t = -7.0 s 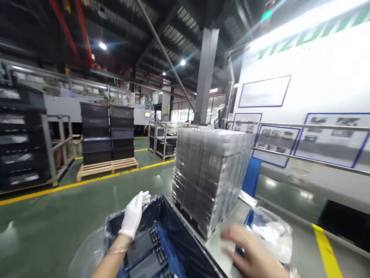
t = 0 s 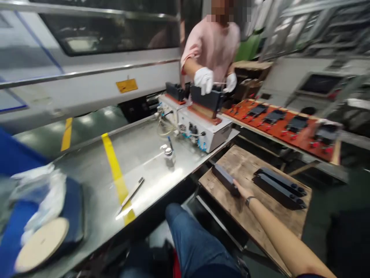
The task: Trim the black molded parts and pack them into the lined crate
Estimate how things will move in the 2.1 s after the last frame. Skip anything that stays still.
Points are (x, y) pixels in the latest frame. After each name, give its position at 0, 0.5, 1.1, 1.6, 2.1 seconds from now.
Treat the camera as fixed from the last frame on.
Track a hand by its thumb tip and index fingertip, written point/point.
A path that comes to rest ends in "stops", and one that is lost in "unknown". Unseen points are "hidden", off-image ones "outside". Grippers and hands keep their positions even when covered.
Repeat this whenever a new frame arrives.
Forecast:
black molded part: hidden (178, 231) outside outside outside
slim trimming knife: (132, 195) (132, 195) (133, 202) (141, 244) outside

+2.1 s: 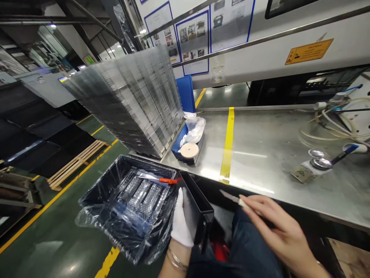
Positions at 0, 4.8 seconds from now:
slim trimming knife: (238, 201) (214, 206)
right hand: (248, 212)/(239, 203) (224, 210)/(213, 205)

